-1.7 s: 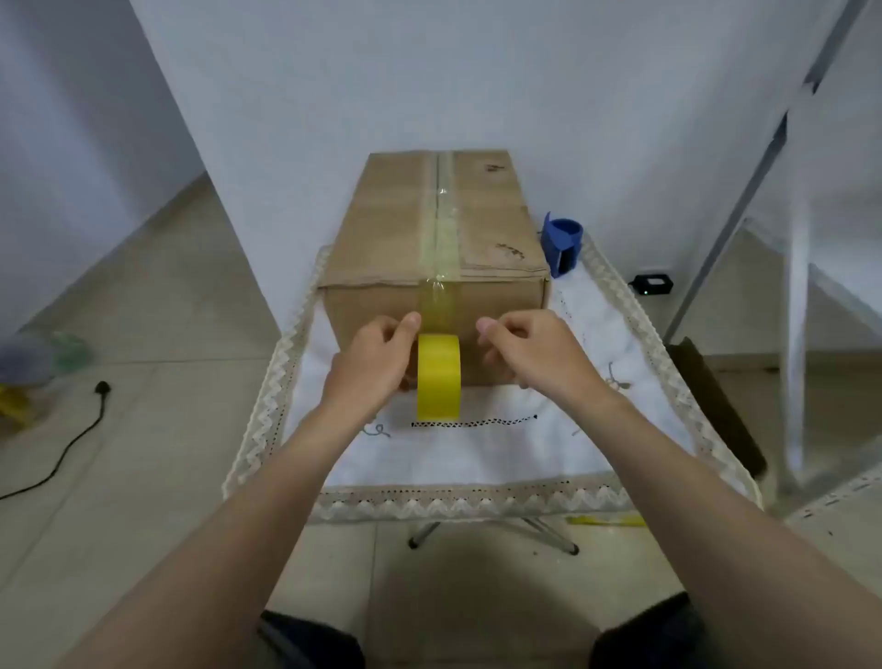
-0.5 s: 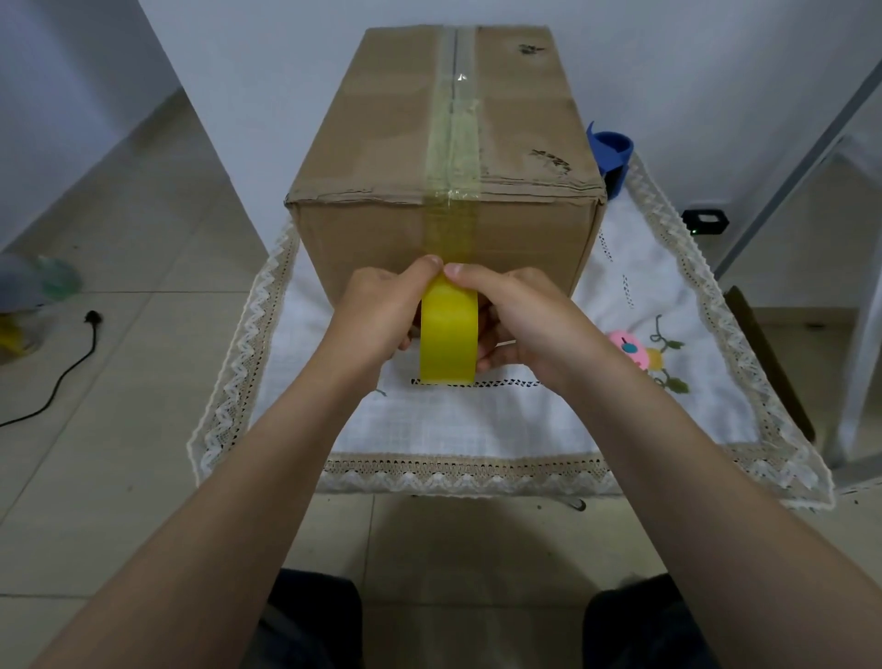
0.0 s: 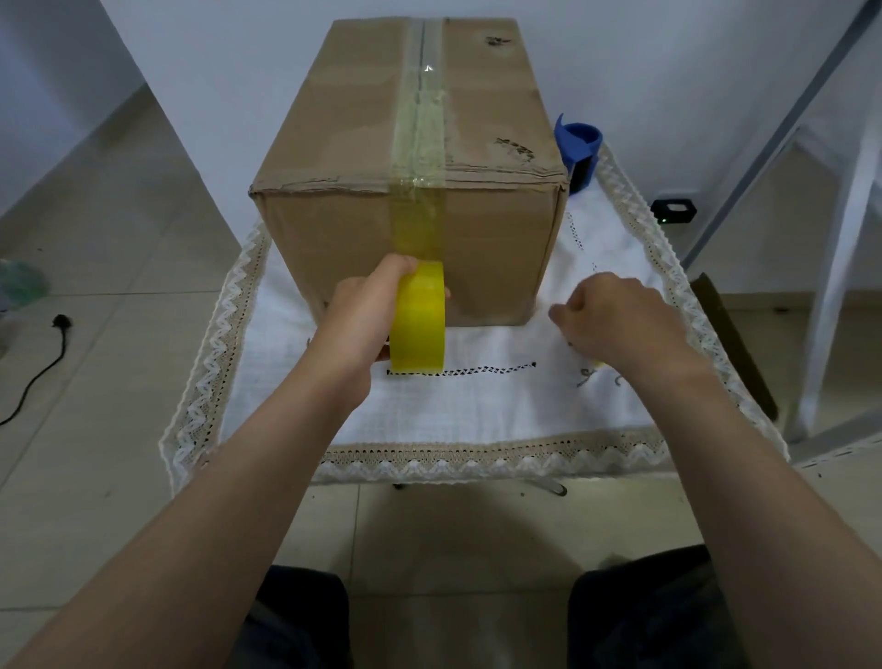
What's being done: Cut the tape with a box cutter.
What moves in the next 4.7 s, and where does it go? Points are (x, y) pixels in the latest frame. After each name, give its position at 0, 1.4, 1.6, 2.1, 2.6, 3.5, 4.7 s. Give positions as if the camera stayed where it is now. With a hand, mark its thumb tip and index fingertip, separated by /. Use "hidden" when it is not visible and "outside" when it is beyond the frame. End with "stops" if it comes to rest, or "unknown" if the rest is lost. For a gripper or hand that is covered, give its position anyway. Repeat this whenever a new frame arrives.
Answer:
yellow tape roll: (418, 317) (416, 327) (415, 330) (425, 334) (416, 334) (412, 335) (429, 344)
small pink box cutter: hidden (468, 243) (459, 241) (440, 267) (421, 268) (412, 261) (500, 310)
left hand: (416, 255)/(443, 288) (417, 274)/(448, 301) (426, 258)/(426, 290) (410, 290)/(399, 249) (406, 295)/(410, 246) (410, 297)/(409, 246) (427, 307)/(419, 242)
right hand: (554, 304)/(579, 331) (455, 246)/(460, 250) (438, 242)/(453, 247) (414, 271)/(449, 269) (399, 271)/(423, 264) (393, 258)/(413, 259) (490, 321)/(508, 323)

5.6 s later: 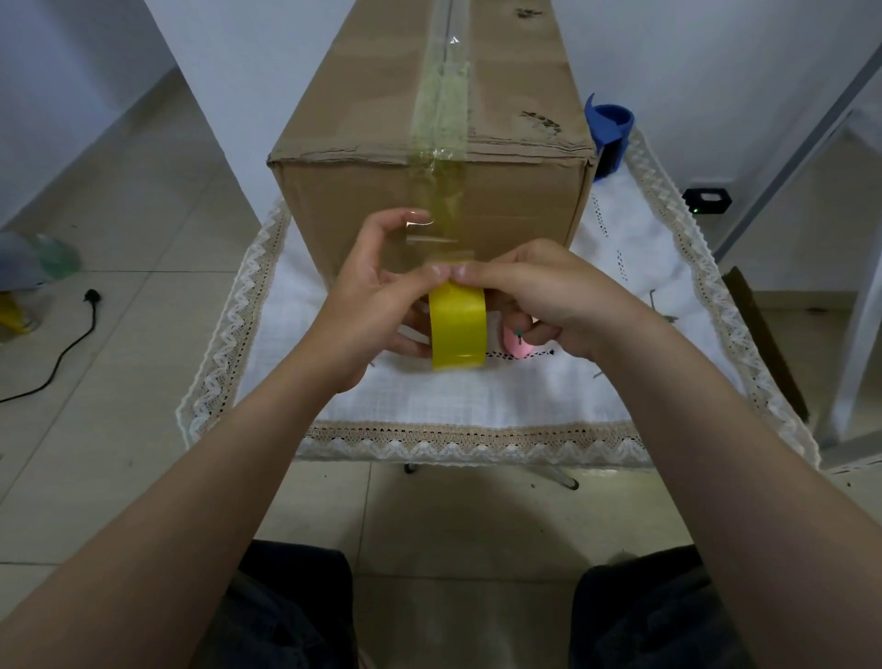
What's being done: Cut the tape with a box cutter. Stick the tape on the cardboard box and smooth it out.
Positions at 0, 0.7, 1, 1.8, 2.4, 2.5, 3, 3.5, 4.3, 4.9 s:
yellow tape roll: (458, 321) (616, 316) (621, 323) (624, 302) stops
left hand: (443, 264)/(433, 221) (417, 204)/(434, 226) (419, 199)/(437, 225) (422, 216)/(433, 231) (424, 217)/(432, 234) stops
right hand: (448, 271)/(478, 304) (557, 293)/(608, 290) (583, 304)/(618, 291) (453, 145)/(441, 138) (430, 126)/(442, 150) (417, 132)/(445, 153) (393, 156)/(449, 153) (392, 169)/(451, 158) (422, 179)/(453, 155) (445, 201)/(463, 149)

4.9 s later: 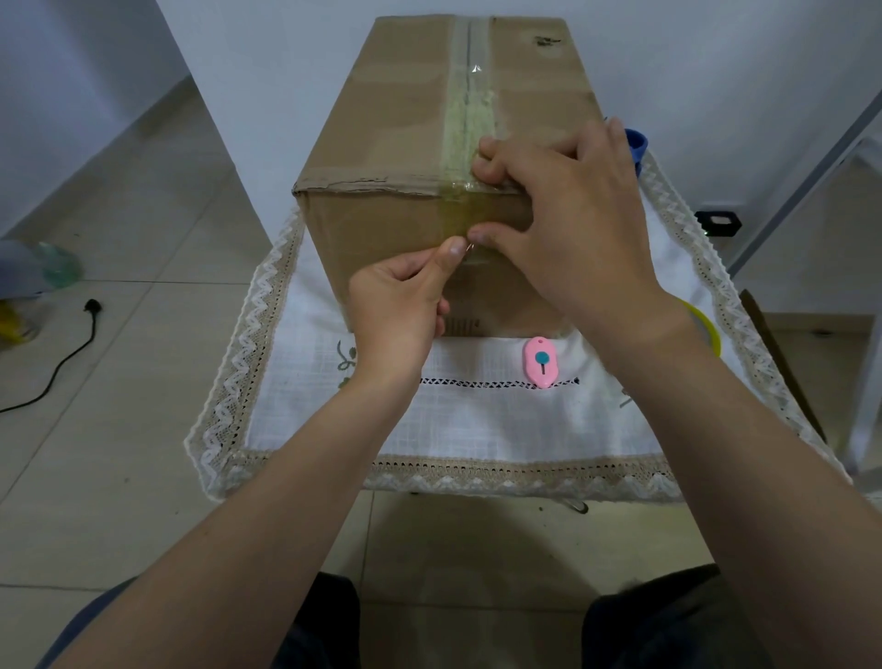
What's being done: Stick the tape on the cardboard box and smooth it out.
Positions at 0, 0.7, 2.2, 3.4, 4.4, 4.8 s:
left hand: (458, 239)/(456, 247) (463, 239)/(458, 246) (478, 209)/(452, 155) (475, 236)/(444, 157) (466, 274)/(435, 157) (474, 270)/(438, 161)
right hand: (475, 227)/(495, 174) (479, 195)/(486, 158) (477, 237)/(495, 161) (466, 236)/(494, 160) (434, 243)/(494, 184) (446, 234)/(493, 182)

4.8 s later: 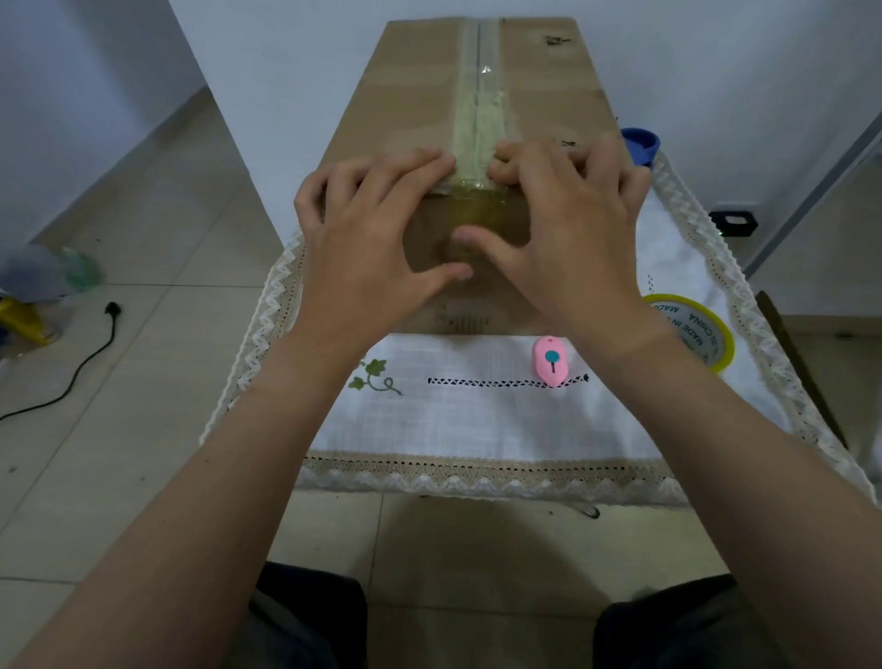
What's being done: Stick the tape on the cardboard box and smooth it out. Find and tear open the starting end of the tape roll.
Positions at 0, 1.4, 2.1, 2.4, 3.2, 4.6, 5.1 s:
yellow tape roll: (684, 335) (684, 335) (684, 335) (684, 335) (674, 324) (561, 347) (561, 356)
left hand: (481, 270)/(444, 163) (471, 177)/(448, 161) (467, 266)/(439, 159) (475, 277)/(444, 156) (537, 304)/(541, 309) (577, 343)/(557, 355) (582, 334)/(544, 355)
right hand: (452, 235)/(499, 183) (498, 180)/(514, 186) (483, 266)/(519, 181) (507, 262)/(519, 190) (644, 329)/(632, 280) (588, 300)/(585, 305) (589, 305)/(592, 318)

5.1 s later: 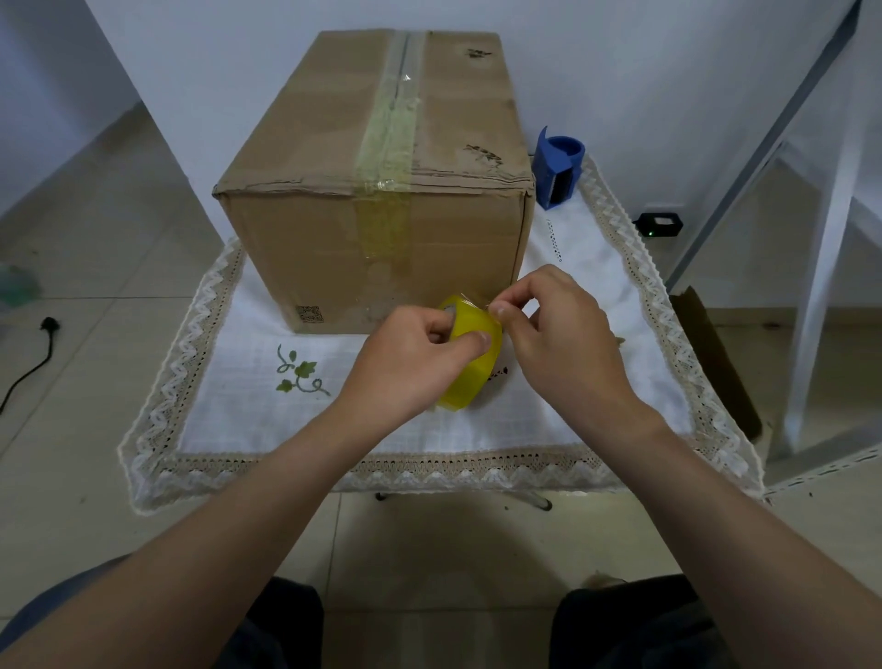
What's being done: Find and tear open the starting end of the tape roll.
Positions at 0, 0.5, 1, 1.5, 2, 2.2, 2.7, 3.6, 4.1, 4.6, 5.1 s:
yellow tape roll: (467, 350) (470, 352) (465, 356) (467, 348) (471, 364) (474, 359) (455, 366) (467, 364) (471, 362) (455, 355) (466, 355)
left hand: (487, 329)/(462, 351) (490, 324)/(459, 348) (488, 321)/(456, 351) (486, 318)/(471, 347) (498, 339)/(462, 366) (493, 320)/(453, 362) (472, 320)/(428, 358) (481, 301)/(479, 300) (470, 294)/(475, 291) (448, 289)/(451, 290) (446, 275)/(456, 290)
right hand: (498, 301)/(499, 313) (499, 295)/(502, 309) (492, 294)/(497, 308) (486, 293)/(498, 294) (488, 309)/(481, 310) (488, 302)/(481, 304) (486, 294)/(481, 298) (491, 292)/(486, 295) (489, 293)/(486, 277) (483, 290)/(495, 222) (477, 293)/(479, 293)

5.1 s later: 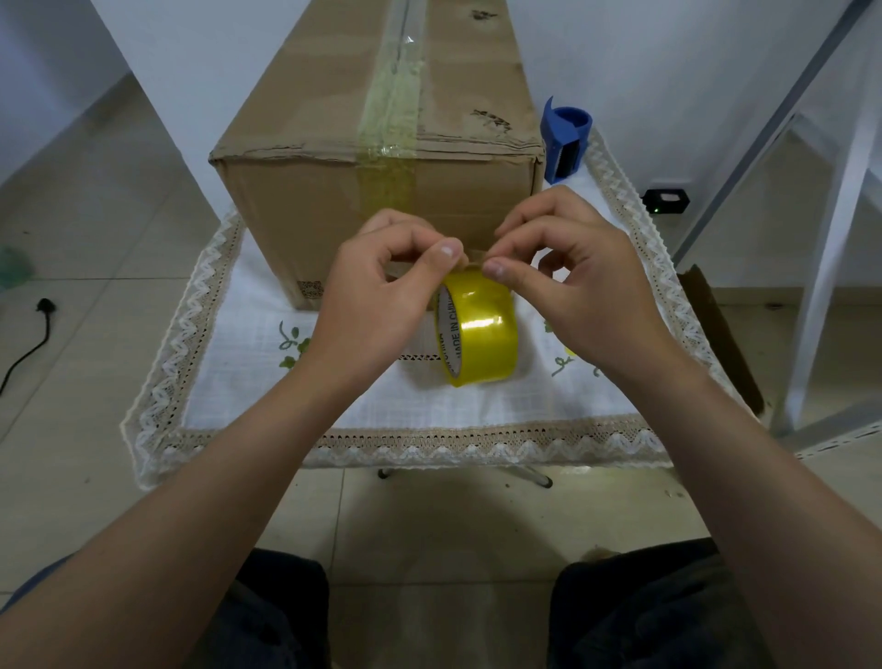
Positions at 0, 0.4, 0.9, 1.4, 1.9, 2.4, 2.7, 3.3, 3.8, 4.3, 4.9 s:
left hand: (454, 246)/(464, 261) (453, 245)/(454, 242) (457, 243)/(441, 209) (462, 253)/(476, 246) (470, 258)/(476, 234) (484, 275)/(484, 253) (482, 267)/(480, 267) (464, 255)/(465, 259) (473, 256)/(475, 240) (467, 247)/(467, 245) (453, 246)/(455, 250)
right hand: (486, 265)/(488, 265) (492, 258)/(494, 262) (501, 245)/(500, 250) (496, 251)/(496, 253) (497, 253)/(497, 253) (500, 249)/(497, 252) (493, 254)/(490, 254) (494, 248)/(500, 220) (499, 238)/(492, 249) (492, 248)/(487, 261) (502, 239)/(502, 238)

